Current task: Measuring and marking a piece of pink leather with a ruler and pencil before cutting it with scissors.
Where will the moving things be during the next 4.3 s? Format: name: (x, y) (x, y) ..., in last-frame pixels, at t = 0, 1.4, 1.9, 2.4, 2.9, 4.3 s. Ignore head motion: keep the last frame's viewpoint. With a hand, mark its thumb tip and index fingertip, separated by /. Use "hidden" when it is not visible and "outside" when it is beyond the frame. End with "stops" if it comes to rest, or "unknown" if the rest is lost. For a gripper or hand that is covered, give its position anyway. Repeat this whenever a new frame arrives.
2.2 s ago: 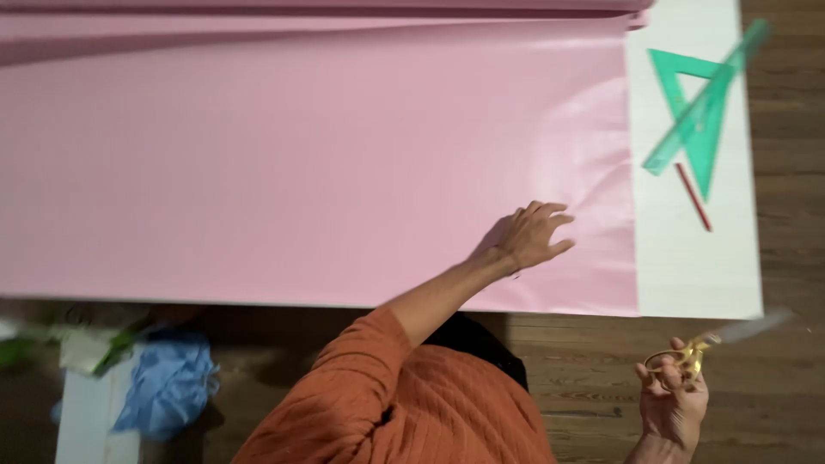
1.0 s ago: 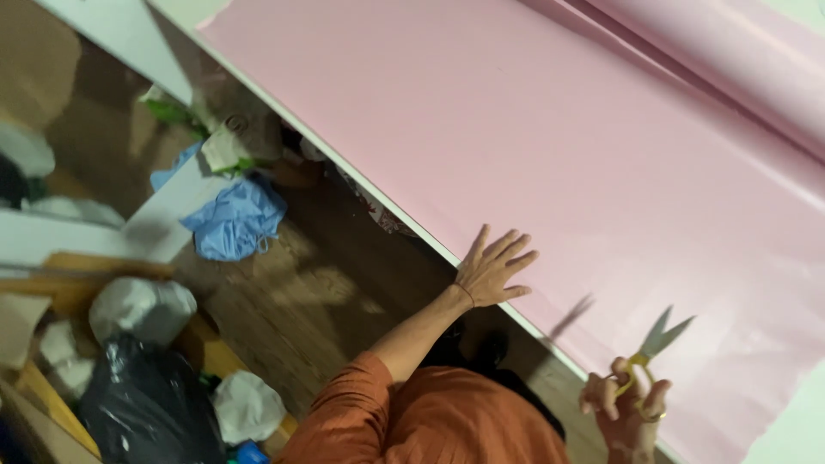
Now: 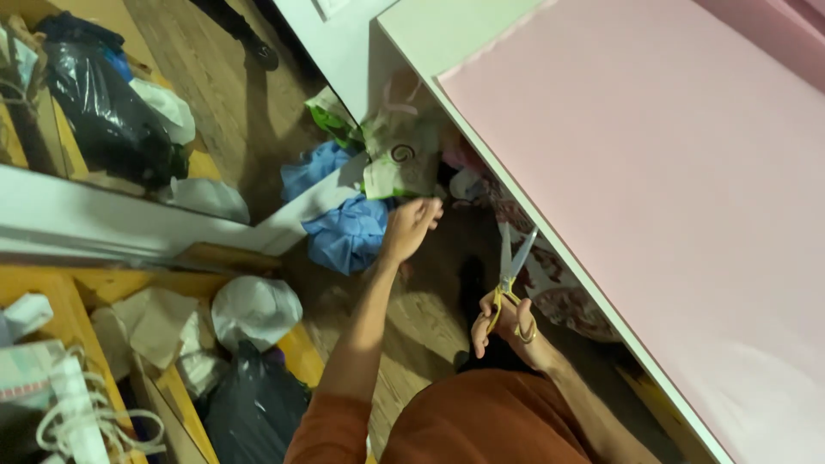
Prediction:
gold-handled scissors: (507, 285) (443, 196) (444, 190) (447, 191) (450, 189) (456, 182)
pink leather sheet: (683, 206) (683, 206) (671, 258) (663, 260) (661, 263) (653, 274)
long pink leather strip: hidden hidden hidden (493, 134) (493, 133) (491, 154)
left hand: (435, 204)/(438, 204) (459, 166)/(455, 171) (462, 163)/(456, 169) (454, 169)/(450, 173) (448, 168)/(444, 171) (420, 199)/(417, 197)
right hand: (536, 300)/(490, 315) (423, 203)/(410, 216) (421, 200)/(410, 214) (433, 198)/(415, 214) (434, 199)/(418, 212) (435, 189)/(426, 211)

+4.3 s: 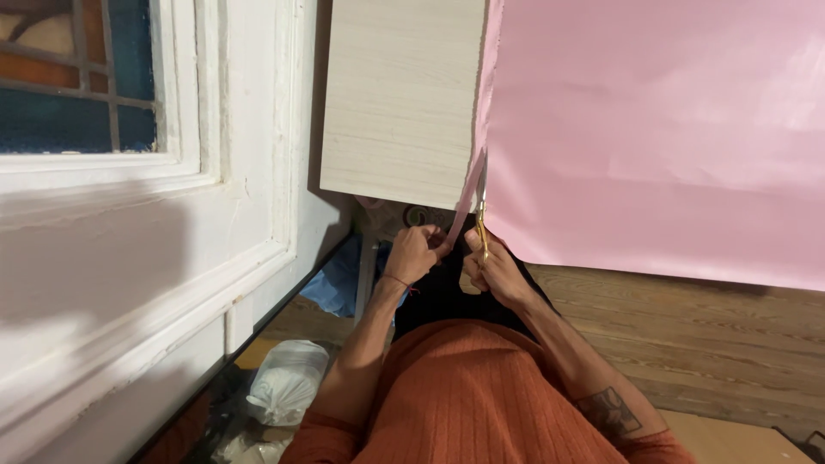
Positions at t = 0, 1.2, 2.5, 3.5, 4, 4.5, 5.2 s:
gold-handled scissors: (481, 210) (480, 178) (488, 127) (498, 73) (501, 53) (497, 34) (492, 10)
pink leather sheet: (664, 135) (663, 137) (685, 126) (707, 111) (710, 117) stops
long pink leather strip: (478, 155) (475, 155) (483, 128) (487, 100) (487, 98) (480, 103) (477, 101)
left hand: (451, 242)/(444, 241) (431, 264)/(423, 268) (427, 265)/(421, 270) stops
right hand: (473, 233)/(474, 254) (480, 196)/(463, 219) (486, 145)/(478, 173) (495, 87)/(476, 119) (498, 63)/(472, 94) (495, 43)/(477, 83) (484, 21)/(476, 55)

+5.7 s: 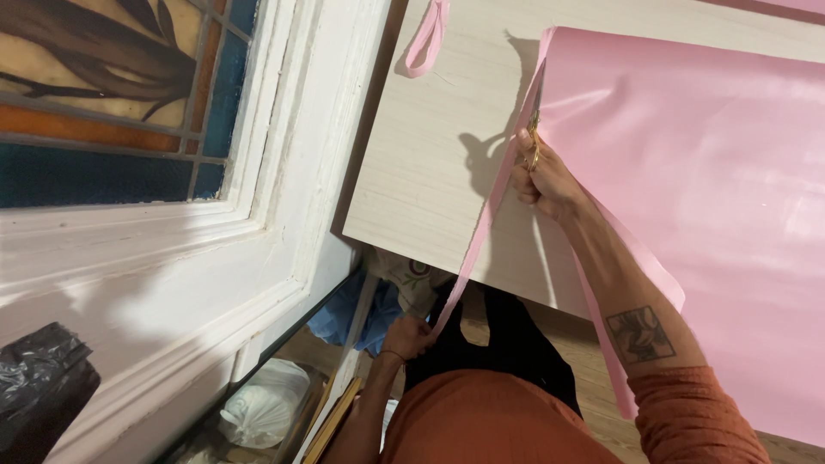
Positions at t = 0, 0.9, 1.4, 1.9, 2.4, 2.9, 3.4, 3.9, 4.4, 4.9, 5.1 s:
gold-handled scissors: (535, 119) (539, 95) (540, 80) (545, 67) (541, 76) (669, 122) (691, 198) (695, 196) (724, 217) (708, 227) (708, 227)
long pink leather strip: (499, 184) (498, 182) (496, 180) (497, 180) (489, 218) (480, 80) (476, 50) (471, 95) (611, 262) outside outside
looped pink leather strip: (427, 37) (427, 37) (427, 37) (427, 37) (427, 37) (427, 37) (427, 37) (448, 57) hidden hidden hidden
left hand: (435, 336)/(429, 336) (435, 337)/(430, 338) (435, 338)/(430, 337) (434, 340)/(428, 340) (443, 284)/(441, 284) outside (488, 98)/(450, 42) (443, 112)/(450, 100) (613, 275)/(631, 281) (762, 456)/(768, 450) outside
right hand: (527, 127)/(521, 151) (533, 102)/(528, 132) (533, 84)/(530, 118) (543, 69)/(540, 109) (561, 78)/(538, 121) (692, 137)/(656, 168) (664, 222)/(664, 239) (680, 232)/(698, 215) (703, 259)/(717, 234) (792, 449)/(718, 375) outside/(783, 449)

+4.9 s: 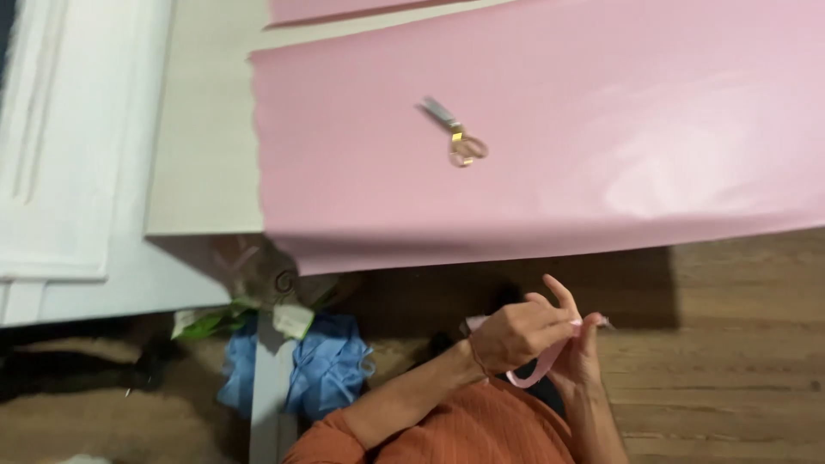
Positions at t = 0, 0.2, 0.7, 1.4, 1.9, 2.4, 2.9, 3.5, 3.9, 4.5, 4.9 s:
pink leather sheet: (567, 135) (567, 135) (567, 135) (567, 135) (567, 135) (567, 135) (567, 135) (567, 135) (534, 135) (498, 138) (493, 129)
long pink leather strip: (535, 367) (631, 354) outside outside outside (761, 120) hidden hidden hidden hidden hidden
left hand: (566, 332)/(570, 324) (648, 388)/(649, 381) (805, 408)/(804, 409) outside outside outside outside (781, 272)/(760, 279) (541, 204)/(504, 198) (483, 210)/(440, 184) (519, 227)/(490, 189)
right hand: (596, 317)/(547, 280) (700, 348)/(652, 333) outside outside outside (807, 117)/(767, 131) (803, 188)/(784, 197) outside (779, 141)/(774, 144) (536, 67)/(532, 42) (483, 24)/(479, 0)

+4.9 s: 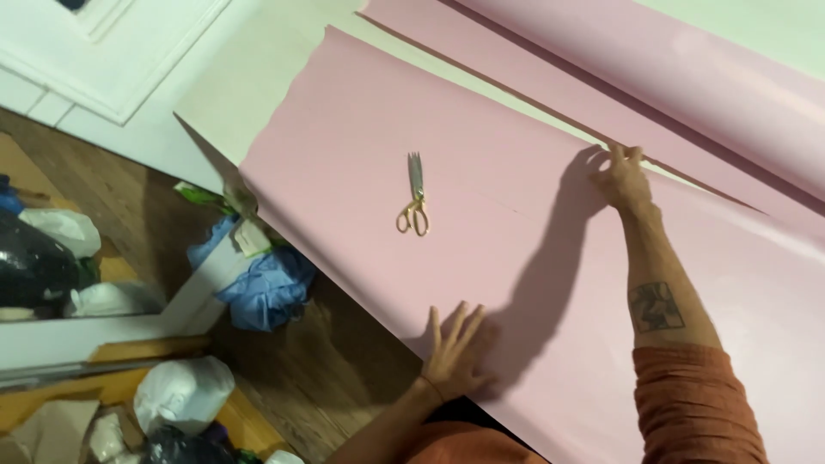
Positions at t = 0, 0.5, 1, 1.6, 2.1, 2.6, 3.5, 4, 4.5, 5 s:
gold-handled scissors: (416, 198) (416, 198) (416, 198) (416, 185) (394, 215) stops
pink leather sheet: (541, 264) (541, 237) (539, 247) (534, 297) stops
green straight ruler: outside outside outside outside outside outside outside outside (778, 453) (771, 444)
left hand: (494, 382)/(492, 327) (493, 335)/(500, 283) (506, 343)/(500, 296) (418, 210)/(411, 192) (470, 260)/(460, 239) (595, 362)/(589, 343) (699, 451)/(688, 413) (675, 457)/(683, 422) (687, 451)/(689, 413) (677, 452)/(686, 412)
right hand: (596, 167)/(608, 143) (617, 145)/(625, 124) (531, 291)/(534, 272) (562, 407)/(573, 383) outside outside (768, 455)/(748, 431) outside outside outside

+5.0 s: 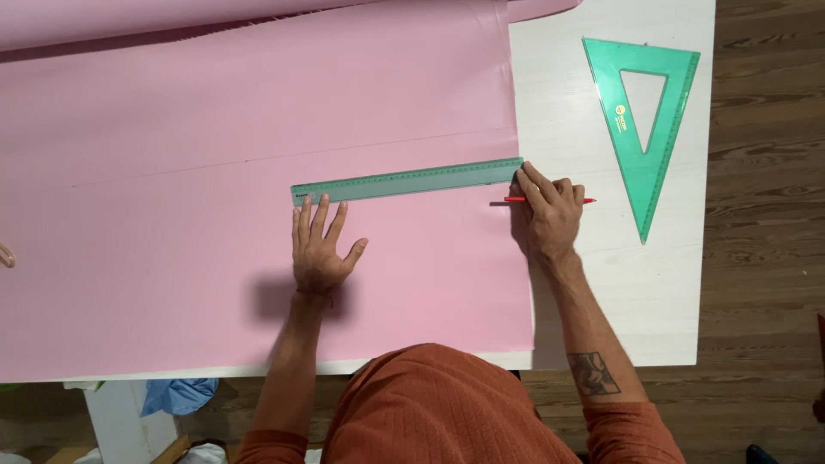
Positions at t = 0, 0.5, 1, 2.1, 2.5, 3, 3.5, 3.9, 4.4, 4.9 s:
green straight ruler: (407, 182) (411, 179) (409, 177) (436, 184) (436, 184) (436, 184) (423, 184) (414, 184) stops
red pencil: (549, 200) (553, 200) (552, 201) (320, 173) (302, 184) (302, 183) (320, 144) (328, 143) (327, 147) (298, 179)
left hand: (366, 240)/(344, 205) (367, 239)/(344, 203) (365, 237)/(342, 199) (384, 248)/(362, 204) (378, 251)/(360, 204) (380, 251)/(362, 205) (379, 248)/(351, 200) (376, 243)/(346, 200) (377, 244)/(348, 199) (380, 245)/(353, 202)
right hand: (515, 187)/(520, 171) (514, 184)/(522, 168) (513, 185)/(520, 167) (328, 178)/(336, 172) (323, 177)/(335, 173) (324, 175)/(336, 173) (341, 131)/(357, 135) (347, 127)/(365, 133) (343, 131)/(357, 136) (319, 175)/(331, 171)

